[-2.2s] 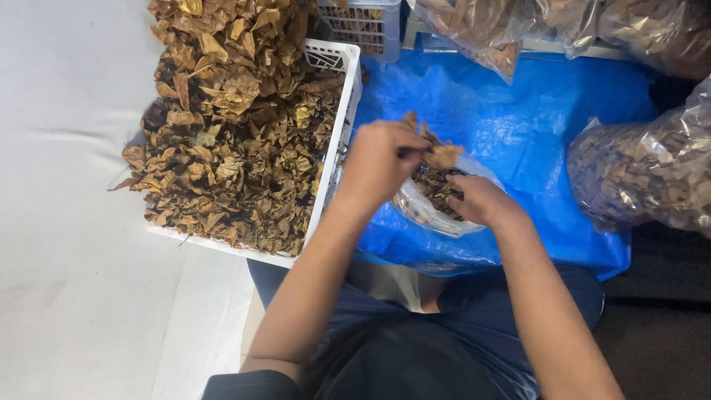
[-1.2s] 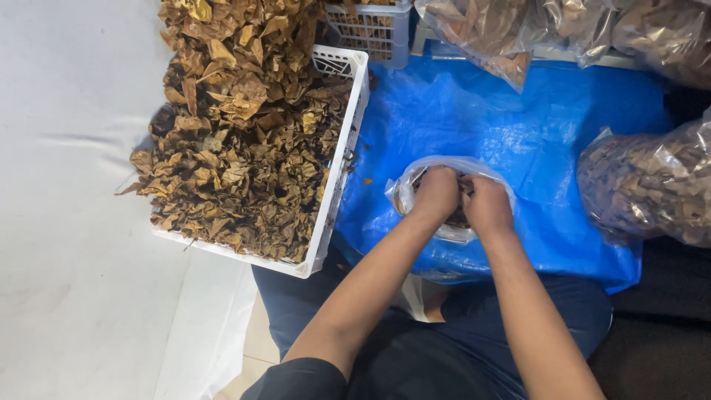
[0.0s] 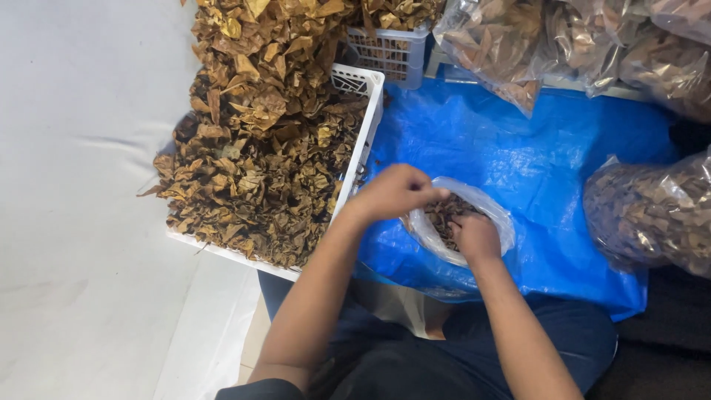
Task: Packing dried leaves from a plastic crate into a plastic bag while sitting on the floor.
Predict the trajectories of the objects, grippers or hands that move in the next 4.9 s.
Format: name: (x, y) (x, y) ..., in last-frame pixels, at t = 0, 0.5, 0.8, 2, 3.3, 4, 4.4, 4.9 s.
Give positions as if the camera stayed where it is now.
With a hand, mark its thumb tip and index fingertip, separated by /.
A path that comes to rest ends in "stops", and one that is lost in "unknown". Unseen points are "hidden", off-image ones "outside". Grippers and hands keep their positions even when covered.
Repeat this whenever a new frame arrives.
left hand: (439, 192)/(422, 208) (283, 170)/(289, 167) (281, 172)/(288, 168) (377, 136)/(376, 129) (456, 185)/(461, 194) (448, 193)/(456, 197) (454, 226)/(445, 227) (308, 188)/(311, 184)
right hand: (453, 224)/(453, 221) (451, 224)/(451, 218) (452, 224)/(452, 218) (454, 223)/(454, 216) (456, 229)/(454, 203) (462, 226)/(451, 211) (453, 226)/(453, 226) (454, 221)/(450, 212)

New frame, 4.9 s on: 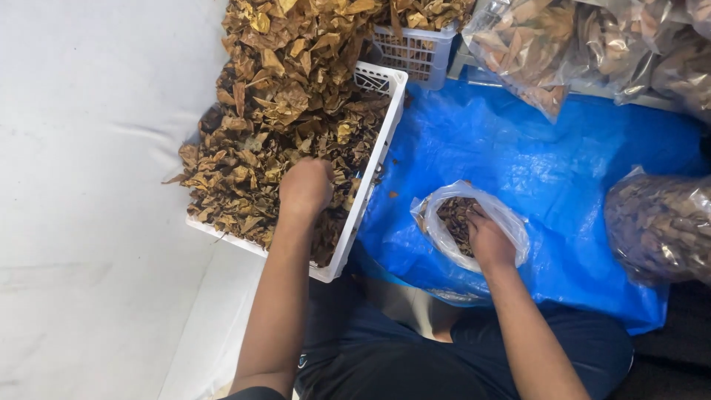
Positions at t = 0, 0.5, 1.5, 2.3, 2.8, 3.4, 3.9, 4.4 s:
small translucent plastic bag: (470, 227) (470, 226) (470, 224) (473, 223) (473, 216) (483, 221) (484, 225) (471, 226)
handful of dried leaves: hidden hidden (400, 183) (460, 200) hidden hidden hidden hidden
left hand: (326, 183)/(329, 179) (328, 192)/(333, 185) (396, 189)/(407, 183) (470, 221)/(467, 223) (465, 197)/(462, 200) (469, 210)/(466, 215) (482, 188)/(483, 198) (460, 213)/(458, 209)
right hand: (471, 222)/(467, 213) (470, 222)/(466, 212) (469, 220)/(465, 211) (476, 221)/(469, 217) (478, 224)/(472, 225) (500, 207)/(497, 198) (482, 224)/(482, 216) (471, 226)/(470, 217)

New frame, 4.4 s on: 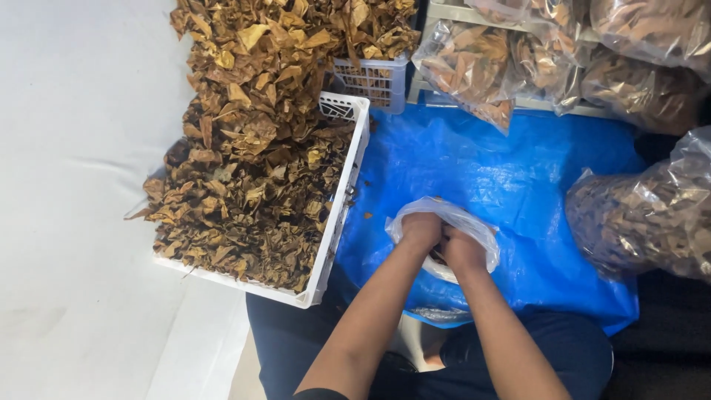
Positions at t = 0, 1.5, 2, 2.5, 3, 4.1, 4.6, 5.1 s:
left hand: (432, 227)/(429, 224) (320, 168)/(323, 164) (374, 152)/(378, 147) (439, 224)/(437, 223) (434, 212)/(433, 217) (428, 210)/(429, 215) (432, 217)/(432, 221) (410, 213)/(407, 209)
right hand: (443, 239)/(441, 230) (440, 235)/(437, 230) (441, 233)/(437, 226) (443, 228)/(442, 226) (450, 221)/(448, 217) (441, 232)/(438, 232) (439, 229)/(440, 230) (434, 226)/(435, 223)

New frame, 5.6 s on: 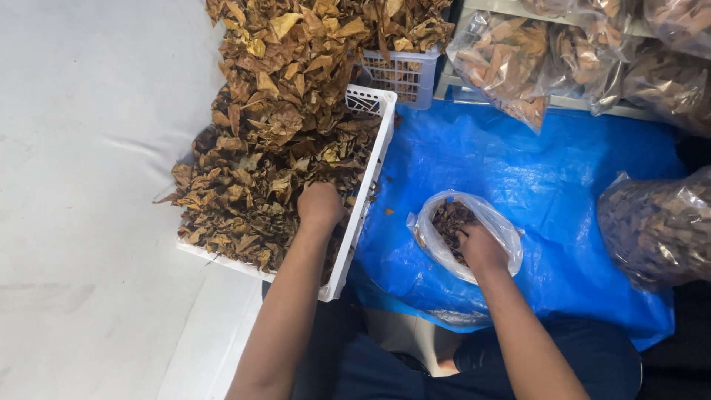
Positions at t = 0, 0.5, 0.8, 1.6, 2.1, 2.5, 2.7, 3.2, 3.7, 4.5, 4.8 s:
handful of dried leaves: hidden hidden (305, 156) (334, 146) (464, 207) hidden hidden hidden hidden hidden hidden
left hand: (333, 203)/(331, 205) (317, 179)/(319, 162) (304, 168)/(307, 158) (326, 153)/(343, 146) (475, 233)/(479, 230) (471, 213)/(465, 211) (470, 211)/(466, 211) (467, 213)/(464, 212) (459, 211)/(458, 213) (461, 238)/(456, 240) (423, 233)/(411, 235)
right hand: (460, 232)/(460, 229) (459, 233)/(460, 228) (460, 233)/(461, 229) (462, 231)/(461, 227) (472, 223)/(474, 216) (476, 230)/(480, 210) (474, 234)/(480, 209) (473, 231)/(473, 226) (471, 241)/(471, 229) (466, 240)/(462, 230) (461, 233)/(460, 228)

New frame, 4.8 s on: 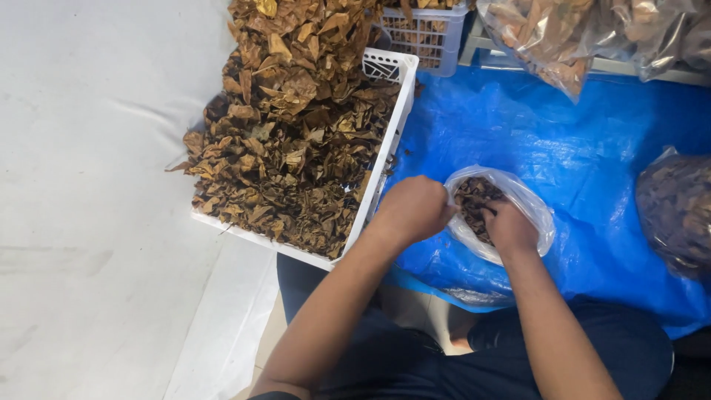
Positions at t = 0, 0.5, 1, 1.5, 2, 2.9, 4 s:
handful of dried leaves: hidden hidden (229, 162) (218, 118) (320, 120) hidden hidden
left hand: (446, 209)/(432, 211) (222, 154)/(201, 137) (234, 173)/(230, 156) (215, 139)/(217, 119) (311, 122)/(319, 103) (487, 195)/(484, 195) (491, 193)/(490, 194)
right hand: (485, 211)/(484, 206) (486, 214)/(486, 207) (487, 214)/(487, 208) (485, 214)/(485, 206) (485, 213)/(484, 204) (498, 214)/(496, 201) (500, 212)/(496, 208)

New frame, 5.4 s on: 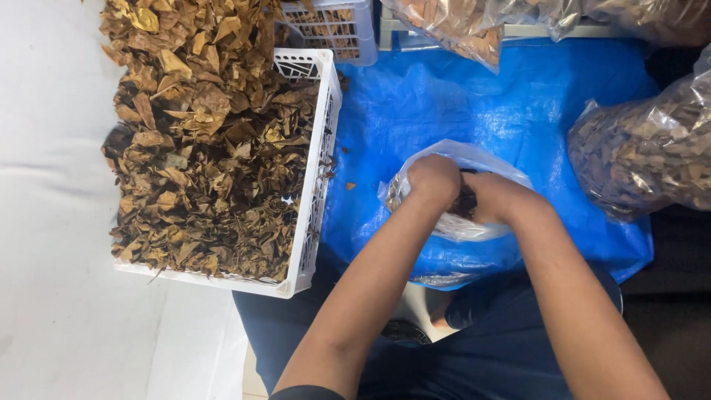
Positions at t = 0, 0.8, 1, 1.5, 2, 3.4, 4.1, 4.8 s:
small translucent plastic bag: (457, 191) (464, 179) (470, 182) (458, 198) (455, 190) (450, 184) (443, 193) (441, 193)
left hand: (439, 180)/(443, 180) (439, 170)/(435, 169) (437, 186)/(434, 176) (428, 222)/(426, 201) (427, 186)/(423, 179) (426, 205)/(428, 172) (447, 160)/(444, 153) (294, 171)/(287, 159)
right hand: (473, 222)/(455, 179) (482, 211)/(475, 148) (474, 217)/(470, 169) (482, 214)/(479, 179) (493, 206)/(488, 160) (463, 202)/(460, 174) (441, 201)/(445, 203) (434, 205)/(438, 201)

